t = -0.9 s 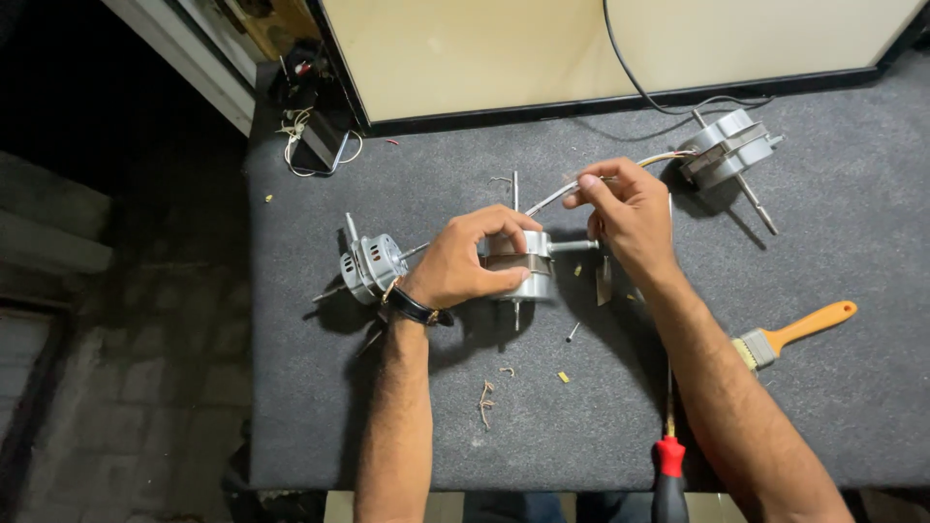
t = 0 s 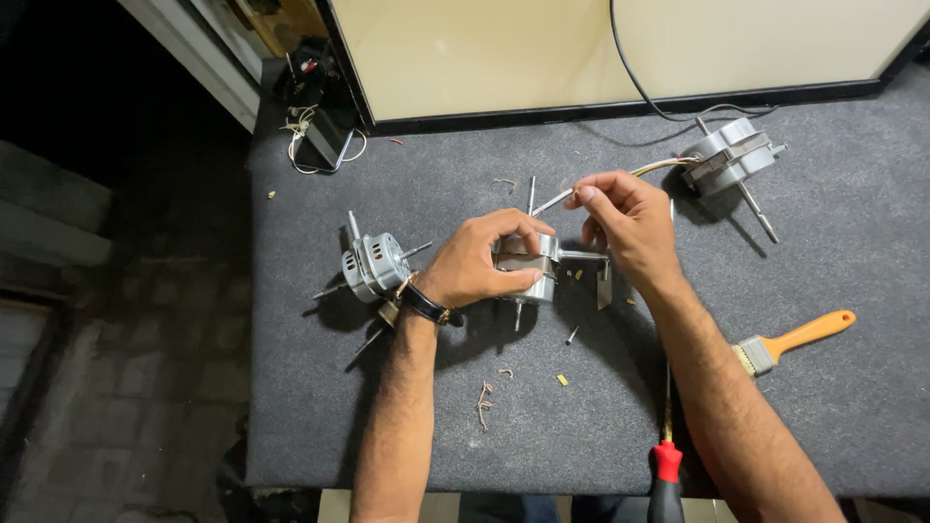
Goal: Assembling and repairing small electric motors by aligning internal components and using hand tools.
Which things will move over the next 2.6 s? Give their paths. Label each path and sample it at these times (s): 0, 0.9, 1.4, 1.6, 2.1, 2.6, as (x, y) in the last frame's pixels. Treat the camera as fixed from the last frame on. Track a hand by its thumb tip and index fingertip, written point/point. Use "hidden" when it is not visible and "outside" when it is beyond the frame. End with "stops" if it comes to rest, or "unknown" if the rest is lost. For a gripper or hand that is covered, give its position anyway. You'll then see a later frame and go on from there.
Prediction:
silver electric motor with shaft: (525, 269) (513, 274) (500, 263) (506, 267) (521, 273) (522, 274)
left hand: (540, 277)/(535, 256) (515, 285)/(514, 264) (490, 275)/(489, 248) (506, 279)/(506, 255) (534, 283)/(535, 263) (534, 277)/(537, 260)
right hand: (580, 189)/(576, 190) (551, 281)/(563, 272) (541, 272)/(544, 269) (569, 224)/(566, 218) (551, 254)/(544, 242) (555, 253)/(547, 253)

